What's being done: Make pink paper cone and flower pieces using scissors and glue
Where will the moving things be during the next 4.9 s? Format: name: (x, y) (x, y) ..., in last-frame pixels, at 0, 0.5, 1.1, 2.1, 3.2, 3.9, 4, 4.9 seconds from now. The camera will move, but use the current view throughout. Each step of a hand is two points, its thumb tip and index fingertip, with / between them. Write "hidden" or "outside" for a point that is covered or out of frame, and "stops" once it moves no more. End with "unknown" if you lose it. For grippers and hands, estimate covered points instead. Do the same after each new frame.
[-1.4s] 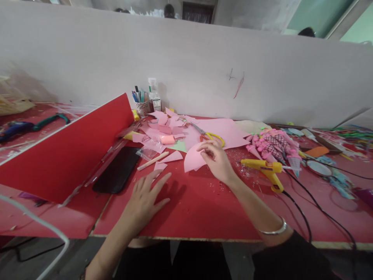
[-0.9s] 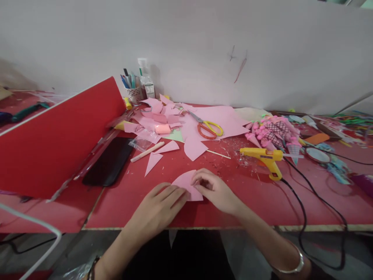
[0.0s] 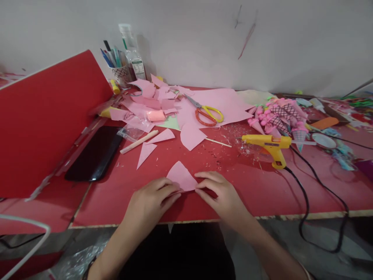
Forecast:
pink fan-shaped paper piece: (181, 177) (182, 176) (181, 177) (178, 177) (178, 177) (180, 179) (180, 180) (190, 194)
left hand: (179, 190)/(180, 192) (174, 185)/(174, 187) (176, 183)/(175, 187) (177, 184)/(164, 185) (167, 185)/(160, 191) (163, 186)/(160, 191) (164, 186)/(161, 191) (183, 217)/(181, 193)
right hand: (198, 188)/(194, 192) (199, 186)/(196, 191) (206, 182)/(197, 186) (186, 184)/(192, 189) (179, 186)/(190, 183) (208, 182)/(197, 185) (207, 184)/(193, 179) (191, 225)/(186, 192)

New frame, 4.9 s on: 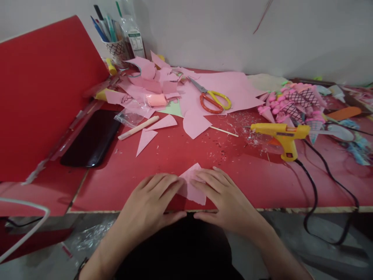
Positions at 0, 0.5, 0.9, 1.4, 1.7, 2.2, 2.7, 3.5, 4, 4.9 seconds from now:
pink fan-shaped paper piece: (192, 184) (195, 187) (194, 185) (193, 185) (192, 185) (194, 184) (193, 185) (190, 184) (186, 174) (198, 169)
left hand: (185, 207)/(182, 183) (186, 199)/(187, 196) (180, 191)/(170, 200) (177, 186)/(166, 201) (172, 192)/(172, 191) (168, 191)/(189, 185) (166, 190)/(188, 180) (150, 206)/(171, 201) (162, 194)/(171, 178) (183, 202)/(195, 178)
right hand: (193, 214)/(188, 182) (198, 198)/(197, 199) (198, 184)/(201, 192) (199, 182)/(203, 193) (199, 182)/(200, 189) (182, 190)/(195, 182) (209, 185)/(207, 172) (202, 193)/(189, 193) (185, 196)/(178, 176) (203, 171)/(191, 166)

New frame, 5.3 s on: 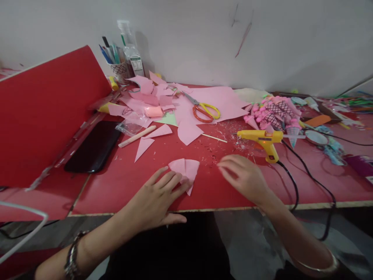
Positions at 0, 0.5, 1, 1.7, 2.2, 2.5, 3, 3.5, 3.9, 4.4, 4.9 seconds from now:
yellow hot glue gun: (265, 139) (264, 139) (236, 156) (225, 165) (224, 164) (224, 162) (223, 163) (222, 159) (220, 155) (218, 150) (215, 143)
left hand: (187, 219)/(190, 183) (181, 221)/(189, 187) (181, 209)/(185, 176) (181, 206)/(186, 176) (181, 207)/(185, 177) (181, 206)/(185, 177) (181, 206)/(185, 177) (181, 208)/(184, 177) (181, 206)/(184, 177) stops
right hand: (223, 168)/(217, 169) (261, 151)/(263, 149) (230, 174)/(238, 160) (230, 173)/(231, 170) (231, 171)/(230, 167) (230, 169)/(229, 166) (229, 171)/(230, 171) (230, 167)/(228, 164) (228, 164)/(225, 156) (227, 160)/(225, 155) (224, 154)/(223, 151)

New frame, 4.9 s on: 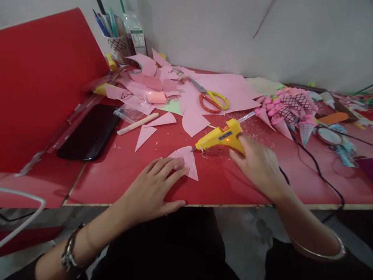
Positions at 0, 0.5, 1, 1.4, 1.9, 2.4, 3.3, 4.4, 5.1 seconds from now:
yellow hot glue gun: (224, 136) (222, 132) (272, 134) (273, 141) (283, 139) stops
left hand: (183, 199)/(187, 171) (183, 199)/(186, 170) (181, 197)/(182, 169) (182, 194)/(185, 170) (180, 192)/(184, 170) (179, 190)/(186, 171) (175, 183)/(175, 164) (176, 186)/(184, 174) (169, 184)/(168, 180)
right hand: (233, 149)/(232, 145) (228, 145)/(231, 140) (268, 150)/(270, 143) (268, 155)/(268, 151) (280, 158)/(282, 159) (214, 169)/(197, 166) (203, 172)/(189, 167) (197, 173)/(189, 167) (196, 176)/(179, 175)

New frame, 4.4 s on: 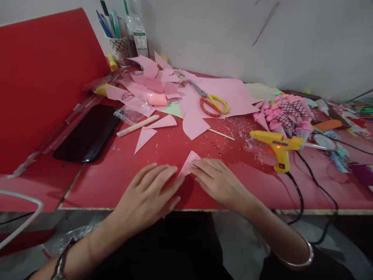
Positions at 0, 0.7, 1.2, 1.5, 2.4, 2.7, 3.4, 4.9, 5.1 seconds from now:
pink fan-shaped paper piece: (190, 163) (189, 165) (189, 165) (189, 165) (190, 163) (189, 162) (190, 163) (191, 172) (196, 163)
left hand: (176, 190)/(184, 178) (169, 187)/(167, 183) (168, 187)/(167, 184) (164, 182)/(166, 178) (184, 191)/(182, 174) (190, 192)/(185, 174) (189, 191)/(185, 176) (165, 134)/(166, 101) (115, 67)/(143, 55)
right hand: (196, 177)/(189, 170) (196, 179)/(178, 178) (196, 181)/(175, 182) (193, 182)/(174, 183) (200, 178)/(184, 171) (200, 176)/(186, 167) (199, 170)/(190, 158) (195, 168)/(195, 172) (201, 159)/(202, 163)

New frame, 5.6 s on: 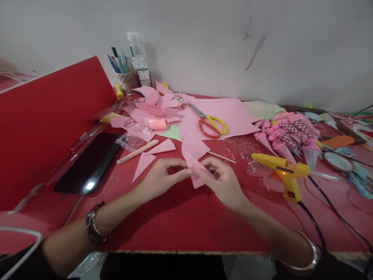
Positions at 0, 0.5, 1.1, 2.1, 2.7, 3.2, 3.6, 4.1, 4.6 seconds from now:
pink fan-shaped paper piece: (196, 172) (192, 194) (190, 198) (191, 193) (191, 194) (193, 200) (190, 197) (190, 201) (191, 198)
left hand: (191, 171)/(190, 177) (193, 182)/(182, 191) (194, 188)/(182, 195) (193, 184)/(182, 192) (192, 184)/(181, 192) (193, 190)/(182, 196) (192, 187)/(180, 192) (193, 192)/(179, 197) (194, 191)/(179, 194)
right hand: (197, 171)/(198, 173) (194, 178)/(193, 171) (194, 173)/(192, 176) (197, 169)/(199, 172) (199, 165)/(202, 173) (191, 179)/(192, 182) (195, 173)/(198, 177) (200, 166)/(203, 171) (195, 171)/(197, 173)

